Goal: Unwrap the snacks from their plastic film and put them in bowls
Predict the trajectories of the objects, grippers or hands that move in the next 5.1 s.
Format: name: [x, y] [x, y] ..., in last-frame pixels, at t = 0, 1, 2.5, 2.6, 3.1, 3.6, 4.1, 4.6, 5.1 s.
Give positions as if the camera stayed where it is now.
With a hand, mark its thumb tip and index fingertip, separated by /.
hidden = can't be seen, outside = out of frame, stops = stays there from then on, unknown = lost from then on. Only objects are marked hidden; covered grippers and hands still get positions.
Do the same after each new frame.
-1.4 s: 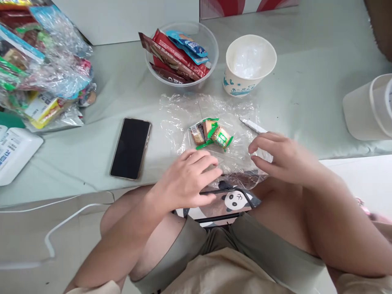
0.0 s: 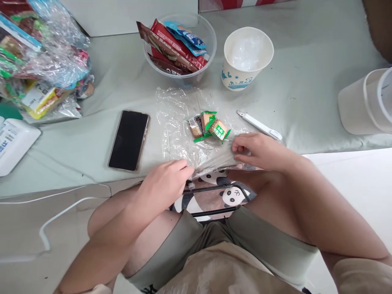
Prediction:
bunch of green-edged biscuit packets: [209, 127] [197, 131] hidden hidden [173, 35] [178, 36] stops
clear plastic film sheet: [205, 143] [206, 147] [210, 143] [211, 142] [211, 139] [211, 142] [213, 145] [209, 171] [217, 170]
left hand: [176, 175]/[183, 183] [195, 147]/[195, 115] [194, 155]/[194, 113] [194, 154]/[193, 113] [194, 156]/[193, 115] [194, 157]/[193, 116] [193, 150]/[190, 131] [217, 154]/[211, 132] [170, 112]/[156, 124]
right hand: [238, 155]/[237, 154] [201, 143]/[188, 117] unknown

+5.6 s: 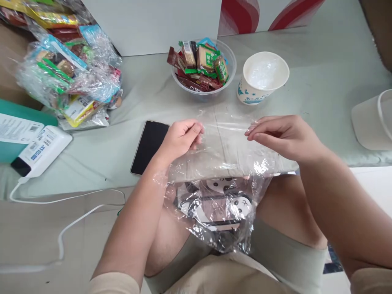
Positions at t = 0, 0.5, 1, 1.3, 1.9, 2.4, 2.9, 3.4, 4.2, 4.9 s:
clear plastic film sheet: [217, 176] [216, 151] [211, 150] [213, 149] [202, 149] [202, 144] [207, 145] [210, 144] [208, 136] [209, 134]
left hand: [206, 125]/[203, 137] [191, 109]/[189, 125] [177, 96]/[177, 118] [176, 100]/[178, 125] [133, 100]/[141, 127] [120, 97]/[137, 127] [142, 106]/[151, 123] [160, 109]/[160, 126] [150, 101]/[154, 116] [175, 126]/[149, 96]
right hand: [249, 136]/[248, 145] [257, 122]/[262, 96] [239, 146]/[237, 139] [252, 142]/[253, 143] [246, 138]/[242, 134] [262, 121]/[261, 115] [280, 104]/[278, 117] [275, 107]/[273, 116] [256, 126]/[255, 111] [255, 139]/[267, 103]

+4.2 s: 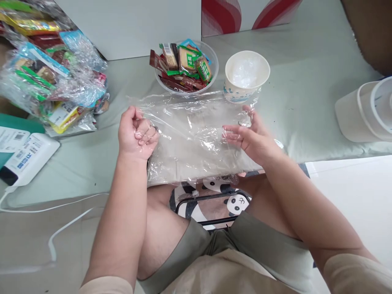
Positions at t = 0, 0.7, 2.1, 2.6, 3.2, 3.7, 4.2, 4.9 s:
clear plastic film sheet: [193, 137] [194, 135] [204, 138] [202, 130] [206, 130] [213, 182] [211, 137] [210, 139]
left hand: [134, 104]/[137, 120] [159, 128]/[132, 99] [146, 123]/[138, 123] [164, 115]/[150, 106] [175, 139]/[175, 122] [177, 163]/[190, 137] [172, 118]/[167, 110] [197, 139]/[199, 128]
right hand: [237, 124]/[239, 110] [238, 137]/[250, 102] [258, 119]/[266, 123] [239, 131]/[247, 108] [244, 139]/[250, 110] [205, 156]/[200, 136] [221, 130]/[232, 133] [221, 132]/[217, 118]

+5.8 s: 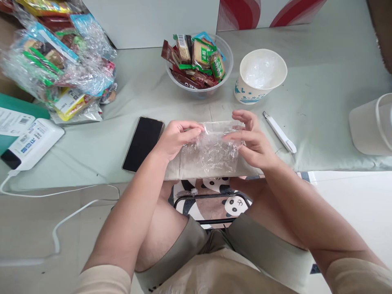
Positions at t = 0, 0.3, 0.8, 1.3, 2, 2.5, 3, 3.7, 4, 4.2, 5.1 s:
clear plastic film sheet: [214, 147] [213, 139] [214, 139] [217, 133] [220, 140] [219, 147] [216, 142] [216, 137] [223, 139] [226, 136] [247, 111]
left hand: [204, 131]/[203, 132] [202, 138]/[201, 123] [196, 137]/[193, 109] [210, 133]/[205, 127] [196, 128]/[199, 131] [204, 143]/[202, 131] [204, 132]/[207, 123] [213, 139]/[217, 125] [221, 147]/[217, 126] [221, 142]/[218, 126] [214, 142]/[209, 120]
right hand: [232, 146]/[221, 144] [236, 147]/[228, 151] [226, 138]/[230, 132] [227, 134]/[230, 122] [243, 128]/[238, 134] [228, 144]/[227, 130] [218, 162]/[219, 164] [221, 141]/[223, 130] [222, 136]/[226, 138] [226, 128]/[230, 127] [249, 111]/[258, 96]

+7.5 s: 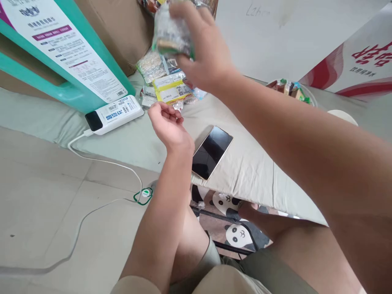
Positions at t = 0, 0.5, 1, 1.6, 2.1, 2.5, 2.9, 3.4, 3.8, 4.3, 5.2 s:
film-wrapped bundle of green biscuit packets: [173, 33] [290, 148] [268, 142] [280, 152] [281, 155] [279, 148] [277, 142] [262, 137] [274, 154] [283, 166] [277, 158]
white utility knife: [334, 182] [334, 182] [330, 177] [309, 175] [300, 176] [296, 174] [300, 175] [306, 178] [330, 174] [376, 186] [376, 186]
left hand: [151, 101]/[163, 111] [303, 167]/[279, 148] [285, 150]/[269, 128] [291, 164]/[290, 151] [292, 170]/[287, 151] [289, 163]/[283, 146] [294, 158]/[280, 138] [277, 144]/[261, 129] [276, 167]/[280, 141] [290, 178]/[290, 151] [290, 156]/[281, 150]
right hand: [184, 57]/[168, 19] [275, 158]/[300, 140] [322, 170]/[323, 161] [320, 169]/[309, 171] [298, 166]/[290, 175] [290, 169]/[285, 179] [289, 171]/[288, 184] [294, 173]/[290, 182] [320, 170]/[323, 166] [299, 175]/[299, 176] [338, 163]/[339, 163]

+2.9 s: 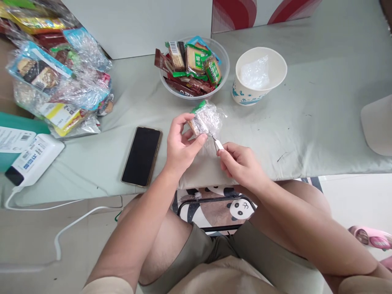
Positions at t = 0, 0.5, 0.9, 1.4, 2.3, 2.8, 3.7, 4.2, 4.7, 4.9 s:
film-wrapped bundle of green biscuit packets: [205, 121] [194, 119] [212, 134] [221, 144] [213, 139] [218, 140] [216, 135] [199, 135] [201, 136] [216, 144]
white utility knife: [224, 153] [227, 155] [277, 130] [288, 138] stops
left hand: [209, 137]/[193, 119] [192, 127]/[179, 115] [205, 151]/[201, 120] [217, 158]/[216, 127] [203, 138]/[202, 131] [212, 148]/[208, 136] [215, 140]/[204, 132] [199, 124]/[193, 126] [200, 127]/[194, 126] [212, 139]/[211, 134]
right hand: [217, 151]/[223, 164] [223, 151]/[226, 160] [269, 129]/[273, 122] [225, 152]/[225, 153] [264, 120]/[267, 119] [223, 150]/[221, 143] [225, 152]/[222, 155] [222, 162]/[219, 167] [222, 165]/[223, 164] [221, 153]/[225, 137]

